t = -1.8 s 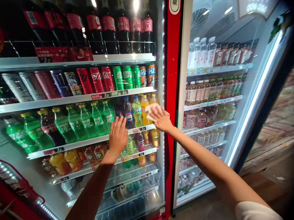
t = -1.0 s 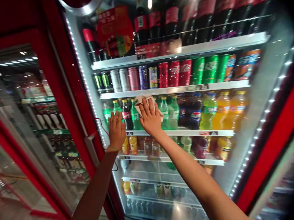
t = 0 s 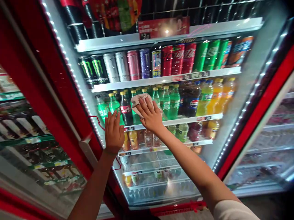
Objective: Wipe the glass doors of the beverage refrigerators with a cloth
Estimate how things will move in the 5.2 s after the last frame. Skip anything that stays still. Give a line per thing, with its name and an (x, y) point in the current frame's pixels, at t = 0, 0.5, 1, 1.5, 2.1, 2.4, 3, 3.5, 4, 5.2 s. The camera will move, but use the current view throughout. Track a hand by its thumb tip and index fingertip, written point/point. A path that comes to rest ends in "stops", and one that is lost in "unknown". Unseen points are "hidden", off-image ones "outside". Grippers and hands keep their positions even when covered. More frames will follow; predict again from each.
white wiping cloth: (143, 104) (218, 99) (238, 108) (142, 124) (112, 137) (146, 135) (232, 123) (225, 137) (200, 151) (225, 144)
left hand: (122, 126)/(119, 113) (182, 120)/(186, 107) (175, 127)/(175, 116) (113, 141)/(112, 129) (102, 149)/(99, 138) (136, 142)/(135, 132) (198, 135)/(200, 126) (184, 144)/(188, 137) (181, 148)/(186, 142) (192, 153)/(200, 149)
right hand: (139, 117)/(134, 105) (209, 111)/(209, 99) (221, 116)/(238, 106) (134, 135)/(135, 124) (111, 148)/(106, 139) (143, 143)/(140, 134) (220, 132)/(220, 123) (212, 141)/(225, 135) (198, 155)/(195, 151) (213, 151)/(215, 144)

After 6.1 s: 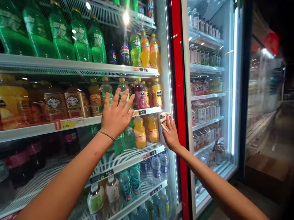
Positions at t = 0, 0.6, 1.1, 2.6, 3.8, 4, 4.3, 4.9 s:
white wiping cloth: (164, 120) (154, 110) (133, 118) (147, 103) (138, 114) (137, 107) (154, 113) (133, 113)
left hand: (133, 110)/(136, 94) (117, 116)/(126, 102) (106, 105)/(108, 90) (87, 131)/(92, 112) stops
right hand: (162, 129)/(159, 119) (157, 119)/(152, 110) (132, 120)/(132, 118) (141, 107)/(140, 104) (132, 111)/(132, 111) (135, 106)/(135, 108) (139, 105)/(138, 107) (129, 112)/(126, 111)

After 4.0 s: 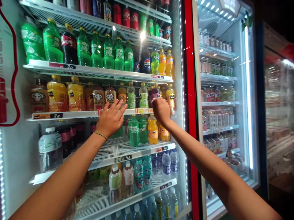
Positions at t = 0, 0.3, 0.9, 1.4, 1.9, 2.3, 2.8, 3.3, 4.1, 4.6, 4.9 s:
white wiping cloth: (157, 104) (170, 109) (153, 108) (180, 109) (177, 109) (176, 111) (151, 109) (154, 104) (146, 109) (137, 101) (140, 101)
right hand: (156, 103)/(155, 105) (159, 103)/(157, 105) (151, 108)/(148, 106) (175, 108)/(176, 100) (175, 107)/(173, 103) (171, 110)/(170, 101) (151, 109)/(149, 105) (149, 106)/(146, 105) (138, 109)/(136, 108) (136, 108)/(130, 104) (140, 109)/(132, 104)

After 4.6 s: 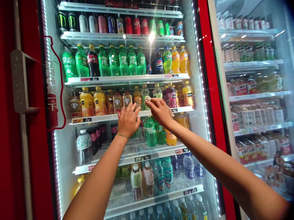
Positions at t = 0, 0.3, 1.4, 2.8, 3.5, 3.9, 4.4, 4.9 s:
white wiping cloth: (153, 103) (155, 102) (158, 117) (152, 118) (153, 119) (209, 112) (173, 105) (169, 103)
left hand: (138, 116)/(140, 107) (137, 115)/(139, 107) (139, 118)/(141, 108) (141, 120)/(145, 111) stops
right hand: (152, 109)/(146, 106) (156, 110)/(148, 106) (163, 121)/(154, 119) (161, 124)/(149, 118) (159, 123)/(149, 117) (202, 112)/(203, 102) (176, 114)/(170, 107) (169, 113)/(163, 104)

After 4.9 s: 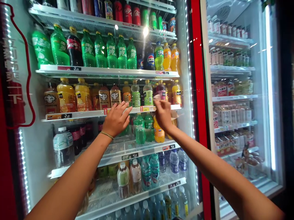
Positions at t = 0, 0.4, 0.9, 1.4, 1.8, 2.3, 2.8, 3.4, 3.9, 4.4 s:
white wiping cloth: (158, 100) (191, 110) (146, 108) (190, 108) (199, 109) (193, 105) (179, 105) (145, 99) (130, 107) (122, 118)
left hand: (128, 117)/(133, 107) (128, 117)/(133, 107) (128, 117)/(133, 107) (155, 109)/(158, 103) (166, 111)/(169, 103) (165, 112)/(168, 104) (152, 115)/(156, 108) (117, 119)/(123, 110) (107, 119)/(112, 111) (100, 116)/(105, 110)
right hand: (158, 110)/(153, 101) (185, 109)/(182, 100) (149, 112)/(142, 104) (182, 108)/(180, 98) (191, 107)/(190, 98) (191, 108)/(186, 99) (178, 110)/(172, 103) (148, 109)/(140, 99) (128, 116)/(122, 107) (123, 120)/(114, 112)

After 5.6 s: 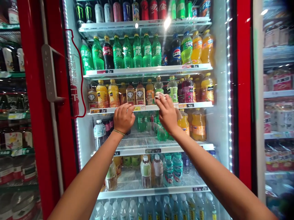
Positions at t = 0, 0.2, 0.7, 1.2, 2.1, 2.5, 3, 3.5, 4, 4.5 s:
white wiping cloth: (162, 100) (155, 119) (152, 119) (147, 122) (136, 116) (123, 115) (112, 113) (102, 119) (97, 128) (98, 137)
left hand: (132, 113)/(136, 107) (135, 116)/(140, 110) (134, 115)/(138, 109) (128, 111)/(130, 106) (108, 121)/(112, 113) (100, 123)/(101, 114) (91, 121)/(91, 112) (73, 125)/(73, 114) (65, 132)/(67, 122) (66, 136)/(69, 125)
right hand: (161, 111)/(153, 101) (155, 123)/(146, 117) (152, 123)/(142, 117) (146, 126)/(137, 121) (134, 120)/(123, 115) (122, 118)/(110, 115) (110, 118)/(99, 114) (95, 126)/(83, 124) (88, 135)/(75, 133) (87, 144)/(77, 142)

